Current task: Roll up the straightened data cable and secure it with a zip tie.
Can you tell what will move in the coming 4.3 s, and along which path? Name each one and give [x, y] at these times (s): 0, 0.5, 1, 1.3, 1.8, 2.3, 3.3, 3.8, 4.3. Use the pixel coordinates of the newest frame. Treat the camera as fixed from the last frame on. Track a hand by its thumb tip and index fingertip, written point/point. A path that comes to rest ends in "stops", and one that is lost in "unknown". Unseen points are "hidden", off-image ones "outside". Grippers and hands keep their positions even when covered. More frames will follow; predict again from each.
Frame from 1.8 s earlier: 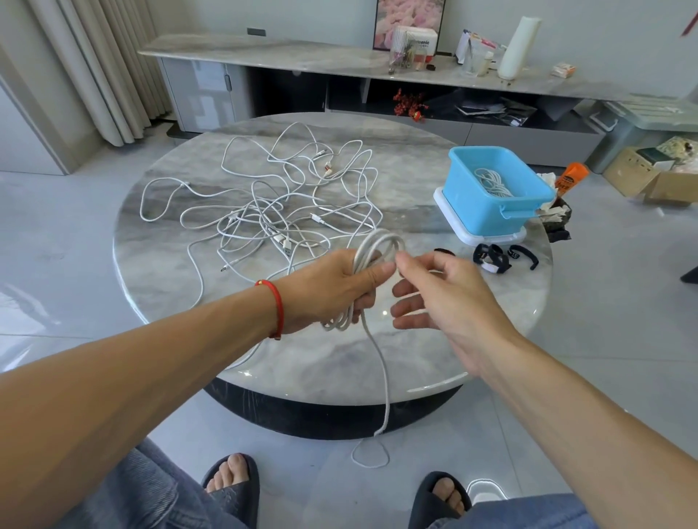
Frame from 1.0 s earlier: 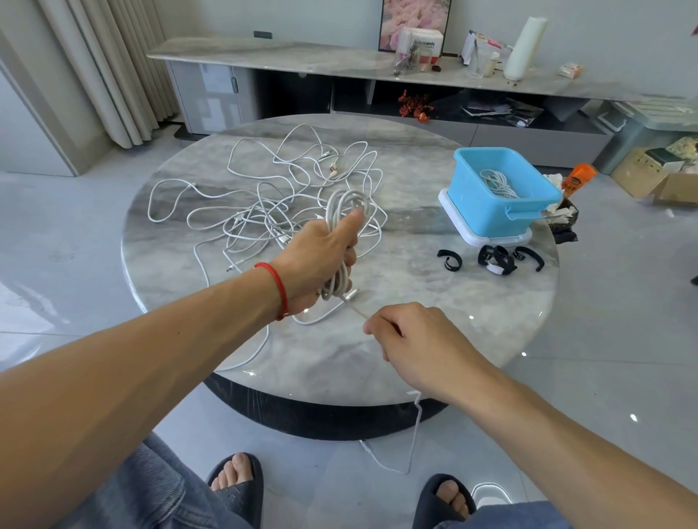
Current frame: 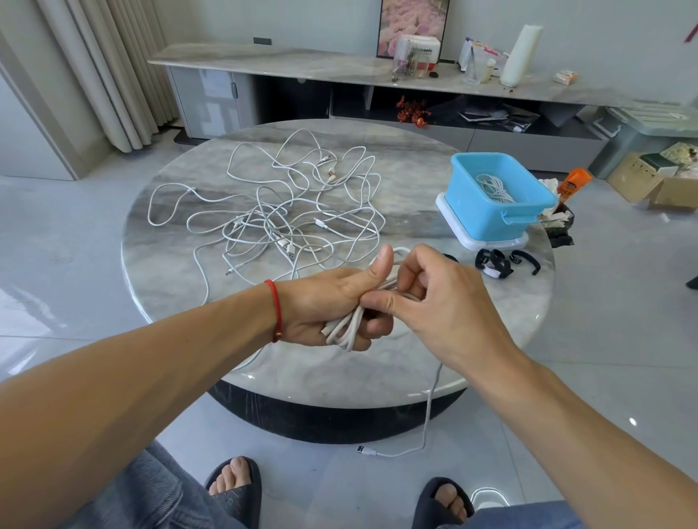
white data cable: [365, 300] [355, 284] [380, 296] [382, 297] [348, 254] [374, 282] [367, 300] [374, 309] [403, 282]
left hand: [395, 252]/[402, 311] [382, 304]/[350, 299] [411, 317]/[391, 325] [416, 315]/[404, 319] [375, 239]/[368, 254] [405, 262]/[399, 311] [397, 317]/[388, 326] [408, 328]/[388, 329] [402, 303]/[393, 280]
right hand: [358, 296]/[407, 291] [411, 283]/[418, 294] [420, 256]/[416, 270] [417, 257]/[422, 264] [375, 348]/[373, 376] [367, 323]/[398, 325] [415, 283]/[423, 296] [404, 281]/[419, 291] [390, 257]/[397, 241]

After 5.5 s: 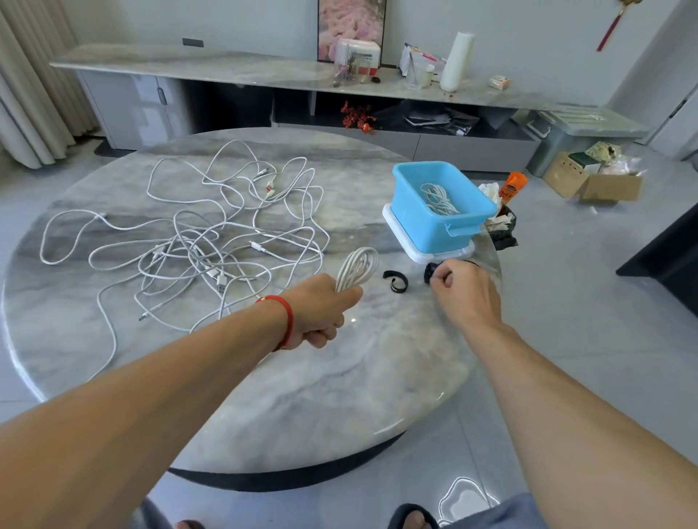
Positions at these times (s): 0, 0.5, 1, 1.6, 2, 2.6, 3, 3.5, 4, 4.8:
white data cable: [351, 275] [337, 264] [350, 303] [368, 349] [365, 329] [351, 286] [323, 258] [315, 248] [314, 259] [324, 235]
black cable tie strap: [396, 280] [390, 267] [361, 310] [346, 347] [339, 346] [330, 311] [315, 274] [309, 260] [312, 271] [308, 249]
left hand: [358, 291]/[343, 300] [348, 279]/[330, 293] [380, 325]/[355, 340] [351, 370]/[326, 367] [352, 342]/[305, 347] [338, 312]/[304, 328] [324, 288]/[293, 301] [321, 270]/[290, 291] [327, 255]/[320, 299] [330, 259]/[323, 276]
right hand: [434, 280]/[432, 280] [389, 273]/[393, 279] [354, 291]/[358, 302] [339, 321]/[341, 289] [356, 331]/[358, 340] [343, 302]/[340, 307] [337, 288]/[331, 291] [342, 276]/[329, 276] [327, 270]/[328, 288] [338, 269]/[335, 281]

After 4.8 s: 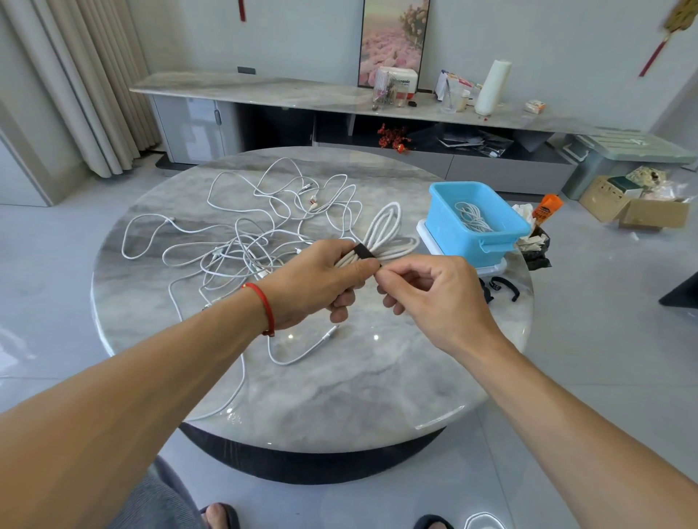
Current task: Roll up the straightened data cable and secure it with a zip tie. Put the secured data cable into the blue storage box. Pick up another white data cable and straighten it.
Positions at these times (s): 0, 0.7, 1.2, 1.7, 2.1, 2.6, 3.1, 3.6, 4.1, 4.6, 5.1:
white data cable: [373, 242] [367, 250] [368, 270] [370, 292] [393, 305] [452, 242] [463, 206] [461, 207] [466, 213] stops
black cable tie strap: [363, 252] [362, 262] [365, 276] [367, 294] [386, 300] [454, 242] hidden hidden hidden hidden hidden
white data cable: hidden hidden hidden hidden hidden hidden hidden hidden [280, 272] [325, 307] [406, 264]
left hand: [377, 263]/[369, 279] [366, 279]/[361, 294] [359, 289]/[344, 307] [357, 297]/[341, 314] [371, 302]/[379, 307] [392, 263]/[396, 211] [391, 276]/[390, 239] [383, 281]/[386, 250] [292, 279]/[291, 267] [328, 325]/[320, 327] [365, 278]/[355, 209]
right hand: [383, 273]/[380, 283] [376, 279]/[376, 278] [377, 281]/[381, 290] [369, 292]/[372, 287] [379, 311]/[384, 288] [444, 242]/[442, 252] [466, 209]/[469, 222] [470, 227]/[453, 228] [394, 234]/[388, 240] [334, 265]/[320, 278] [437, 193]/[436, 240]

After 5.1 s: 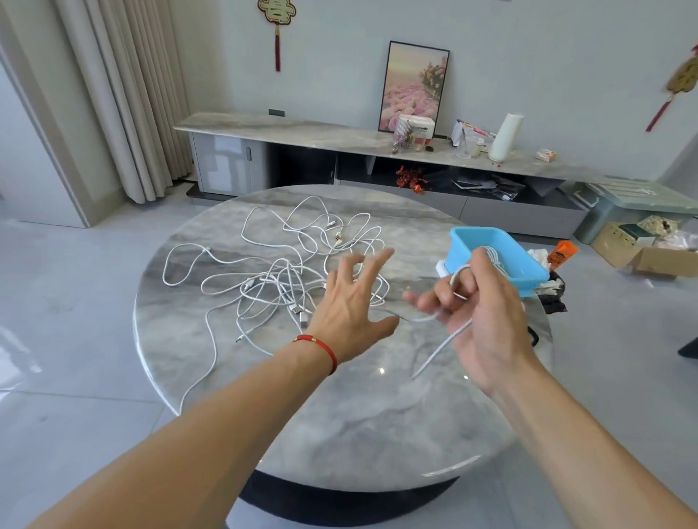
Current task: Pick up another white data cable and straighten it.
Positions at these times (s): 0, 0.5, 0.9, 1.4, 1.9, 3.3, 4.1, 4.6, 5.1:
white data cable: [442, 311] [389, 330] [415, 253] [386, 320] [426, 311] [436, 337] [391, 344] [386, 329] [421, 361]
left hand: [396, 318]/[389, 254] [393, 320]/[369, 318] [333, 315]/[331, 317] [351, 322]/[353, 319] [336, 319]/[331, 314] [316, 292]/[326, 301] [307, 340]/[344, 309] [343, 340]/[356, 324] [364, 320]/[365, 298]
right hand: [471, 249]/[472, 292] [372, 338]/[378, 327] [446, 247]/[430, 274] [356, 318]/[381, 314] [409, 264]/[409, 286] [428, 291]/[440, 309] [403, 356]/[418, 340] [356, 308]/[351, 322] [381, 324]/[394, 329]

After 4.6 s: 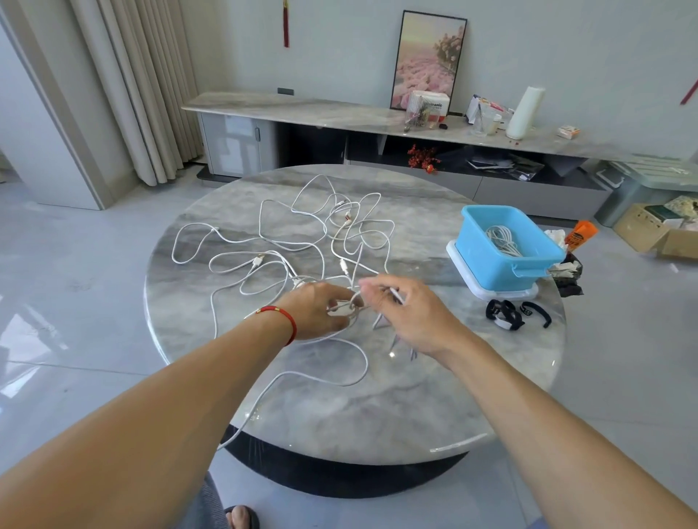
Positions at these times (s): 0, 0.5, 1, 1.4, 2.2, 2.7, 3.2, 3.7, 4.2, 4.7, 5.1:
white data cable: [390, 305] [427, 339] [416, 331] [442, 300] [424, 308] [421, 308] [395, 364] [450, 286] [458, 350] [456, 377] [433, 384]
left hand: [349, 318]/[362, 302] [370, 298]/[371, 276] [375, 292]/[366, 272] [355, 294]/[350, 273] [351, 291]/[347, 266] [342, 303]/[349, 273] [356, 309]/[370, 268] [347, 310]/[351, 272] [340, 318]/[350, 238] [422, 284]/[431, 329] [412, 280]/[421, 295]
right hand: [361, 284]/[356, 298] [386, 301]/[400, 307] [381, 294]/[386, 314] [440, 248]/[434, 279] [405, 264]/[404, 288] [409, 240]/[422, 270] [368, 334]/[384, 344] [441, 239]/[445, 260] [430, 309]/[439, 342] [424, 322]/[443, 363] [409, 350]/[413, 360]

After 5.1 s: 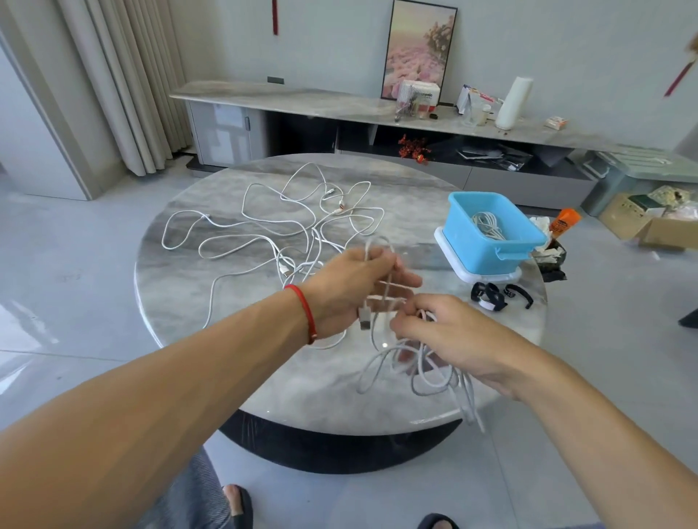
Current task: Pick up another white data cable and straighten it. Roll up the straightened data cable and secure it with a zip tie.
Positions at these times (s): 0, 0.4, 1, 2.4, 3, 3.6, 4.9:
white data cable: [414, 354] [377, 395] [378, 396] [410, 381] [408, 330] [403, 326] [411, 306]
left hand: [395, 258]/[404, 271] [371, 244]/[378, 256] [365, 259]/[379, 267] [396, 315]/[388, 334] [423, 349]/[373, 329] [428, 353]/[412, 366] [422, 293]/[397, 330]
right hand: [393, 323]/[396, 333] [417, 444]/[391, 453] [389, 487]/[385, 497] [358, 337]/[385, 325] [410, 318]/[414, 326] [415, 293]/[420, 289] [433, 273]/[415, 279]

